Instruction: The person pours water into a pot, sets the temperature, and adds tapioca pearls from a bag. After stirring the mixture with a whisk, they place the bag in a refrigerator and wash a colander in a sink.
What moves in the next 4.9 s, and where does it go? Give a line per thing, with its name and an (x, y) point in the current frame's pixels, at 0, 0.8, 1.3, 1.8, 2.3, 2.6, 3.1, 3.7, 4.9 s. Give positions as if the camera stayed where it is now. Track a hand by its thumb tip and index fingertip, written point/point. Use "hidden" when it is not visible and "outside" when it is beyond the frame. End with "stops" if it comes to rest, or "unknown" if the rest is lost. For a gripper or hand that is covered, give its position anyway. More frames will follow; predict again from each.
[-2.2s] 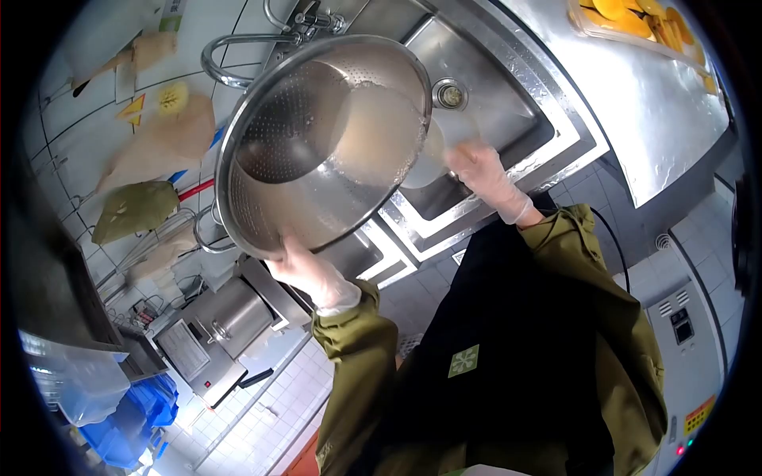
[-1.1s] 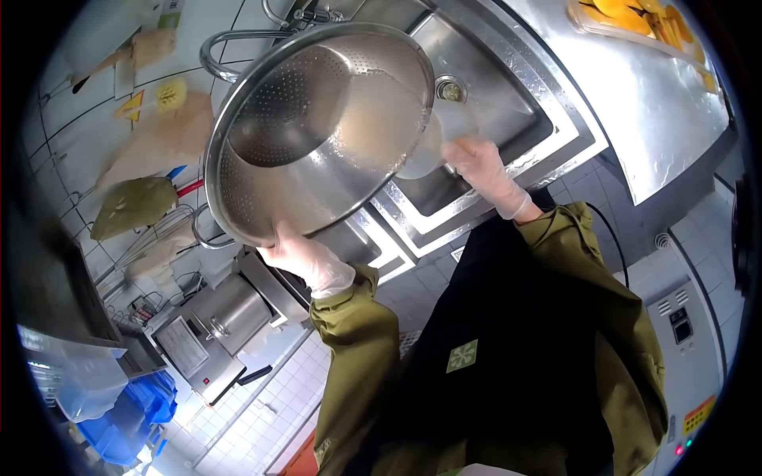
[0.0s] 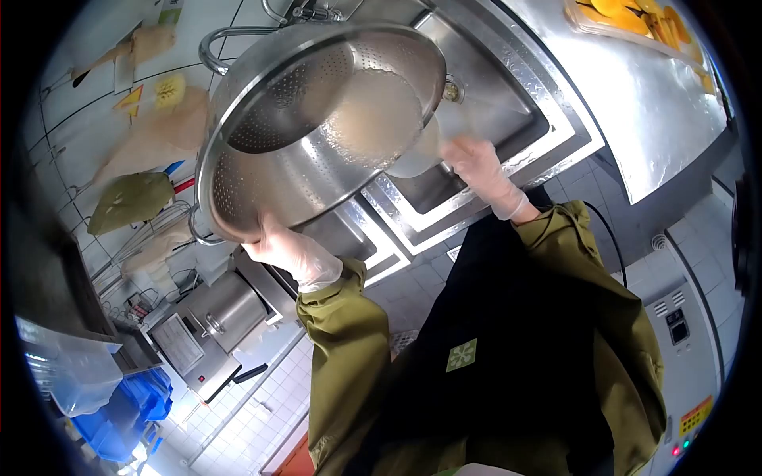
stainless steel colander: (320, 129) (323, 112) (324, 118) (322, 113) (320, 107) (313, 107) (279, 151) (367, 158) (425, 88)
translucent plastic pitcher: (436, 137) (431, 129) (430, 129) (431, 126) (429, 121) (423, 122) (438, 118) (540, 109) (686, 145)
left hand: (263, 208)/(245, 201) (262, 202)/(236, 195) (270, 210)/(243, 207) (270, 203)/(248, 200) (271, 204)/(250, 199) (264, 210)/(254, 210) (268, 232)/(252, 227) (362, 230)/(356, 232) (437, 118)/(437, 121)
right hand: (440, 153)/(444, 151) (447, 144)/(446, 146) (445, 145)/(449, 144) (446, 140)/(447, 145) (450, 137)/(450, 138) (448, 135)/(449, 141) (469, 140)/(467, 147) (634, 180)/(598, 180) (724, 240)/(721, 216)

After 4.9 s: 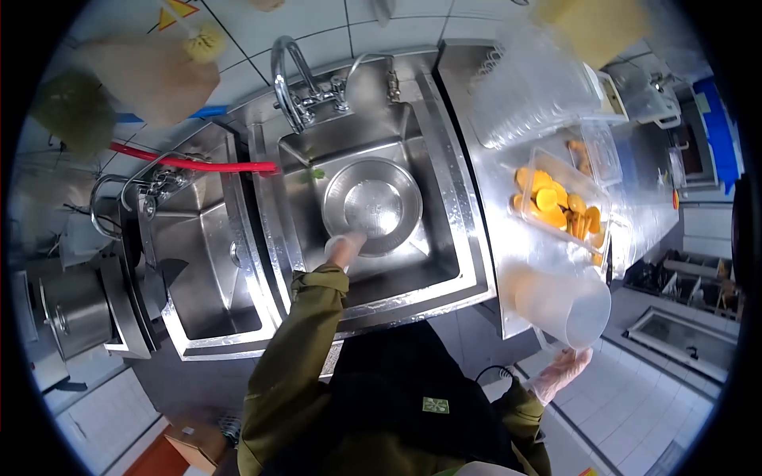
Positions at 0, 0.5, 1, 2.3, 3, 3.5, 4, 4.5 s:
stainless steel colander: (371, 206) (379, 207) (379, 207) (315, 177) (343, 170) (334, 169) (348, 162) (347, 159)
left hand: (363, 233)/(360, 235) (365, 77)/(354, 72) (368, 103)/(360, 84) (273, 220)/(266, 203) (391, 197)/(387, 176) (393, 189)/(389, 172) (378, 209)/(362, 192) (393, 185)/(383, 166)
right hand: (586, 354)/(584, 342) (581, 353)/(582, 340) (542, 187)/(533, 169) (363, 181)/(363, 182) (408, 170)/(407, 174) (398, 172)/(397, 177) (409, 168)/(413, 169) (409, 173)/(411, 171)

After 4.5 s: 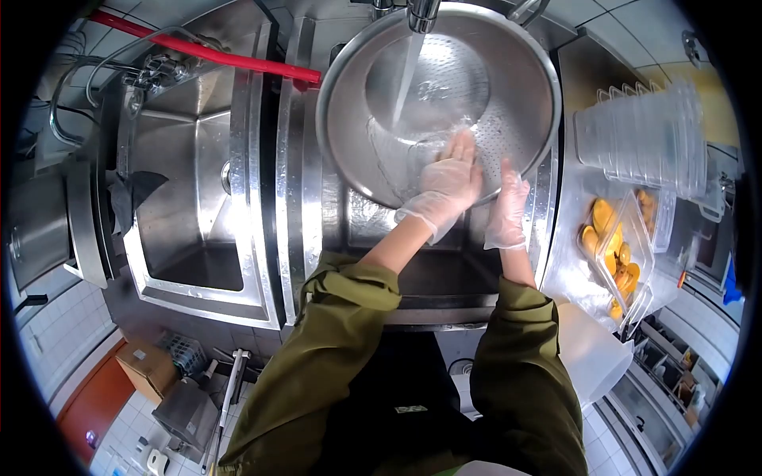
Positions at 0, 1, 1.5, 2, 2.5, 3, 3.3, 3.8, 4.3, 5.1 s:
stainless steel colander: (438, 107) (425, 148) (440, 182) (441, 181) (425, 146) (443, 146) (426, 153) (439, 137) (435, 139) (435, 143)
left hand: (480, 164)/(471, 134) (471, 202)/(465, 188) (399, 123)/(428, 118) (384, 133)/(404, 117) (471, 201)/(472, 183) (486, 212)/(477, 207) (467, 223)/(461, 210) (492, 193)/(491, 167) (482, 200)/(479, 171) (478, 221)/(471, 202)
right hand: (506, 159)/(501, 154) (502, 173)/(511, 142) (494, 136)/(491, 129) (500, 140)/(497, 138) (495, 169)/(493, 168) (499, 188)/(493, 186) (490, 195)/(484, 194) (501, 190)/(495, 182) (503, 186)/(496, 182) (498, 179)/(497, 173)

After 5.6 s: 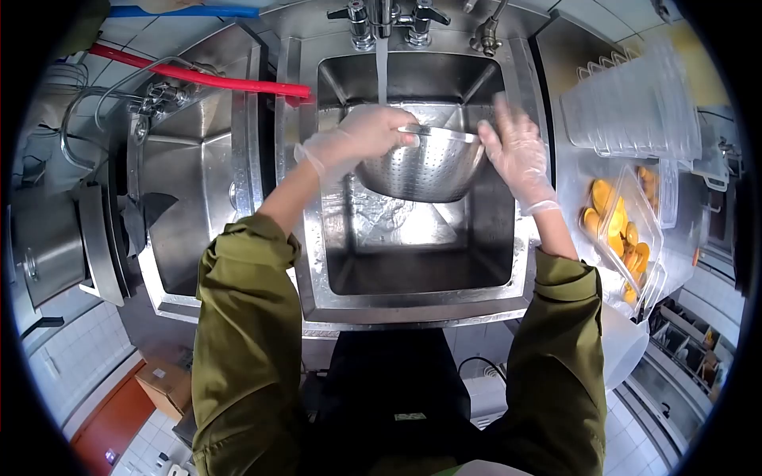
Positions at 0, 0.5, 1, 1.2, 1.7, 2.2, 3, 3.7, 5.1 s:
stainless steel colander: (419, 161) (421, 154) (420, 166) (432, 161) (445, 150) (435, 145) (397, 160) (420, 130) (399, 145)
left hand: (414, 140)/(414, 131) (426, 126)/(426, 94) (422, 118)/(413, 99) (405, 103)/(412, 117) (408, 116)/(396, 100) (390, 115)/(387, 104) (414, 131)/(399, 98) (400, 162)/(369, 155) (409, 125)/(402, 91)
right hand: (480, 130)/(497, 115) (439, 126)/(433, 130) (442, 133)/(436, 139) (469, 143)/(464, 143) (490, 134)/(485, 139) (495, 126)/(489, 131) (448, 142)/(445, 150) (463, 131)/(459, 145) (421, 110)/(423, 105)

